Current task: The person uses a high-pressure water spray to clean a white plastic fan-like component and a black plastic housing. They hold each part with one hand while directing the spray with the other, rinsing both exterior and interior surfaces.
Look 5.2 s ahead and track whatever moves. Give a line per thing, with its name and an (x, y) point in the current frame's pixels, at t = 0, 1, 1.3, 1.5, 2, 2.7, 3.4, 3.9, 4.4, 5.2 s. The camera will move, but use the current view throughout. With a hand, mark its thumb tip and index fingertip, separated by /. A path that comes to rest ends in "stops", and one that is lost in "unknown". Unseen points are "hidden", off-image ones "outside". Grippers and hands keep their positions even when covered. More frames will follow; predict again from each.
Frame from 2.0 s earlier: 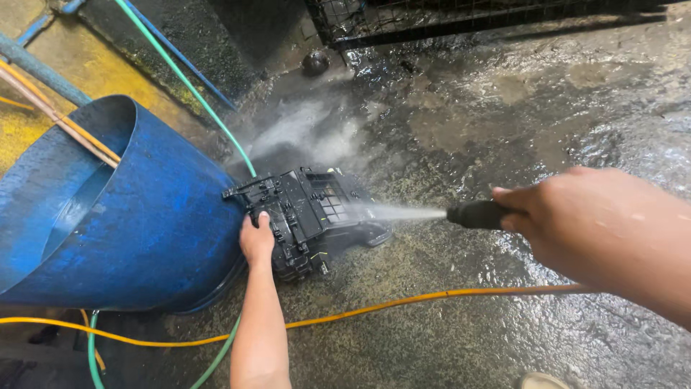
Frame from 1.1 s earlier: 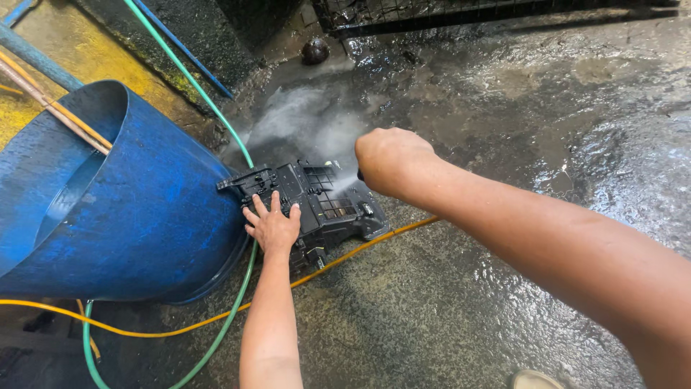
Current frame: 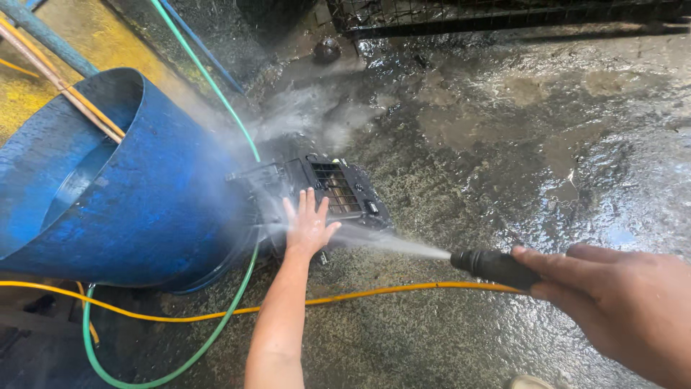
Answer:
black plastic housing: (313, 202) (307, 192) (315, 187) (297, 191) (281, 220) (280, 217) (286, 218) (266, 208) (273, 205) (263, 220)
black spray nozzle with orange hose: (494, 267) (607, 253) (646, 233) (608, 229) (540, 205) (418, 269) (503, 227) (488, 228) (475, 213) (442, 236)
left hand: (338, 226)/(324, 197) (341, 204)/(334, 180) (310, 202)/(301, 167) (278, 204)/(270, 177) (259, 195)/(249, 186) (247, 182)/(236, 190) (289, 218)/(272, 199) (274, 167)/(262, 151) (263, 198)/(248, 162) (249, 215)/(224, 183)
right hand: (538, 295)/(520, 255) (639, 274)/(631, 237) (670, 244)/(664, 212) (652, 249)/(645, 215) (582, 236)/(571, 204) (457, 293)/(435, 249) (533, 248)/(527, 215) (527, 256)/(515, 218) (503, 240)/(498, 211) (469, 253)/(456, 226)

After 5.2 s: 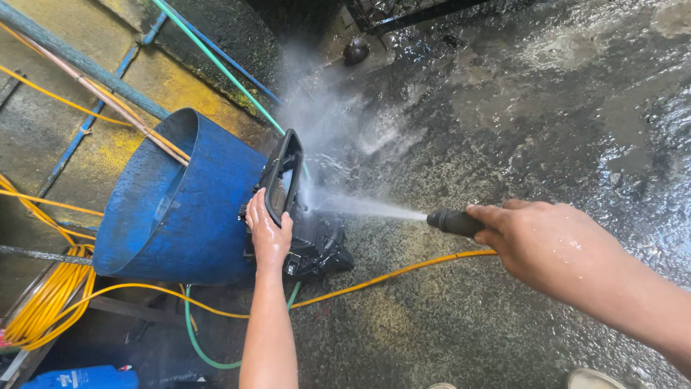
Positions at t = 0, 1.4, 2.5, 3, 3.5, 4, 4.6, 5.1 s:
black plastic housing: (299, 218) (301, 215) (320, 203) (326, 206) (325, 183) (320, 161) (312, 177) (311, 179)
black spray nozzle with orange hose: (457, 223) (457, 240) (523, 205) (516, 202) (557, 194) (550, 180) (549, 163) (507, 197)
left hand: (287, 215)/(262, 189) (285, 212)/(262, 192) (271, 201)/(263, 192) (258, 181)/(252, 193) (287, 166)/(279, 162) (273, 176)/(272, 173) (266, 204)/(270, 203) (266, 207)/(269, 206)
right hand: (484, 239)/(474, 210) (479, 252)/(467, 234) (553, 218)/(548, 196) (537, 209)/(525, 193) (579, 205)/(574, 194) (572, 192)/(563, 173) (581, 183)/(581, 164) (549, 228)/(534, 185)

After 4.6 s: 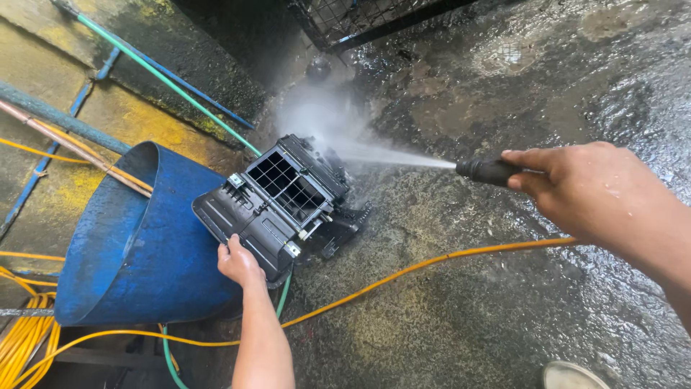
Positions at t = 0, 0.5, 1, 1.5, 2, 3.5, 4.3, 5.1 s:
black plastic housing: (279, 203) (278, 205) (277, 209) (275, 218) (304, 211) (303, 211) (301, 206) (311, 186)
black spray nozzle with orange hose: (488, 171) (452, 208) (451, 219) (345, 261) (151, 200) (184, 202) (185, 185) hidden
left hand: (233, 236)/(238, 234) (234, 239)/(237, 237) (235, 242)/(240, 241) (232, 262)/(244, 259) (245, 236)/(261, 246) (254, 251)/(281, 256) (253, 240)/(274, 241) (264, 200)/(281, 211)
right hand: (517, 187)/(516, 168) (490, 234)/(474, 194) (484, 239)/(472, 203) (401, 271)/(349, 245) (180, 186)/(218, 189) (174, 178)/(189, 158) (184, 176)/(204, 157) (209, 160)/(212, 148)

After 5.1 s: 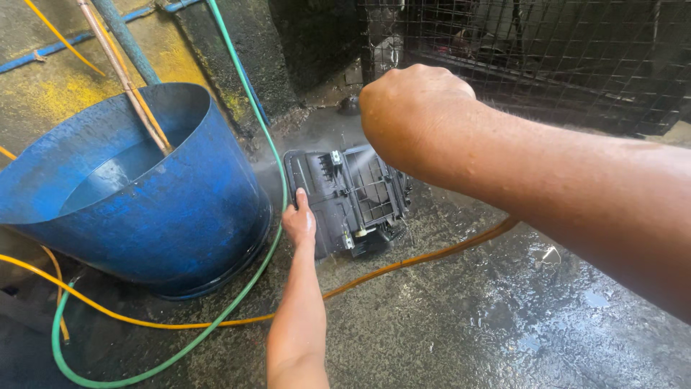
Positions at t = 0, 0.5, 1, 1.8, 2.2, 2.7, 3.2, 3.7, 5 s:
black plastic housing: (345, 201) (346, 197) (345, 197) (330, 201) (324, 202) (325, 204) (335, 196) (361, 197) (350, 195)
black spray nozzle with orange hose: hidden hidden hidden (409, 204) (410, 212) (400, 195) (449, 301) (522, 285) (485, 282)
left hand: (301, 191)/(304, 208) (305, 187)/(310, 208) (305, 188)/(308, 210) (283, 205)/(292, 218) (277, 209)/(287, 223) (275, 211)/(287, 223) (316, 197)/(321, 200) (360, 169)/(363, 179) (324, 169)/(340, 176)
right hand: (409, 137)/(403, 130) (408, 155)/(404, 145) (415, 194)/(425, 188) (431, 209)/(430, 217) (427, 219)/(421, 225) (417, 208)/(411, 198) (507, 356)/(464, 297) (573, 342)/(544, 287) (514, 317)/(489, 277)

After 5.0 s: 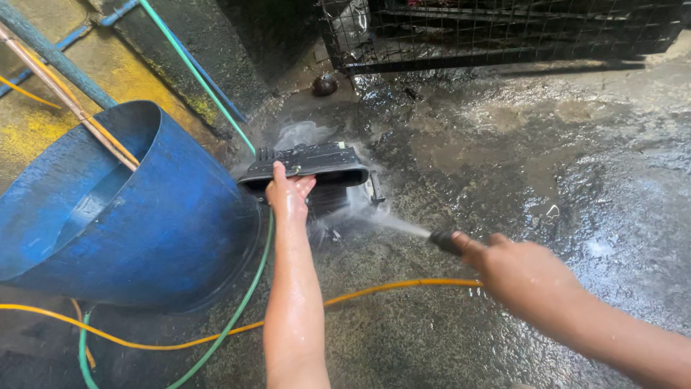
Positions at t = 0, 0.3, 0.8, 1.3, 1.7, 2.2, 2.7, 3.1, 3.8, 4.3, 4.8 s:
black plastic housing: (311, 182) (304, 194) (273, 207) (262, 218) (257, 228) (257, 234) (257, 235) (259, 235) (263, 259) (278, 243) (303, 228)
black spray nozzle with orange hose: (448, 242) (470, 243) (479, 213) (470, 213) (456, 230) (414, 238) (400, 241) (401, 247) (460, 238) (528, 214) (486, 249)
left hand: (276, 163)/(297, 165) (250, 181)/(263, 181) (199, 231)/(203, 225) (176, 254)/(182, 249) (171, 262)/(181, 256) (172, 262)/(187, 254) (172, 266)/(187, 258) (175, 251)/(190, 248) (177, 256)/(186, 265) (199, 227)/(199, 240) (235, 199)/(230, 211)
right hand: (480, 271)/(452, 236) (492, 255)/(480, 232) (498, 223)/(490, 209) (489, 224)/(478, 205) (473, 240)/(461, 225) (430, 249)/(415, 235) (416, 252)/(400, 237) (420, 258)/(402, 245) (479, 241)/(464, 233) (545, 222)/(538, 211) (539, 280)/(505, 244)

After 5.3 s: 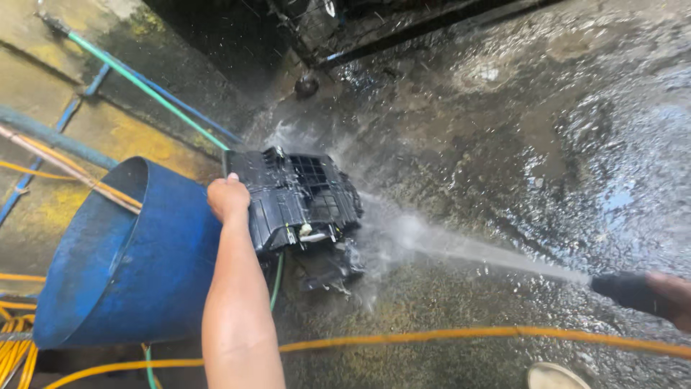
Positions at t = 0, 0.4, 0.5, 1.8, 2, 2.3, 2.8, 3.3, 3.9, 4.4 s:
black plastic housing: (297, 205) (301, 159) (306, 156) (297, 219) (292, 225) (295, 229) (282, 235) (275, 247) (266, 240) (273, 254)
black spray nozzle with orange hose: (632, 292) (630, 339) (644, 318) (531, 142) (446, 182) (301, 198) (213, 241) (184, 222) (157, 203) (486, 125)
left hand: (232, 174)/(231, 184) (264, 160)/(260, 160) (266, 163)/(260, 161) (249, 241)/(228, 235) (249, 253)/(228, 247) (246, 254)/(226, 248) (244, 255)/(225, 248) (248, 258)/(223, 251) (236, 261)/(214, 256) (235, 276)/(216, 272)
right hand: (606, 268)/(580, 232) (646, 270)/(622, 233) (647, 263)/(623, 227) (553, 145)/(537, 121) (475, 178)/(465, 165) (305, 186)/(310, 179) (217, 241)/(244, 220) (170, 245)/(170, 235) (160, 200)/(173, 183) (505, 137)/(493, 123)

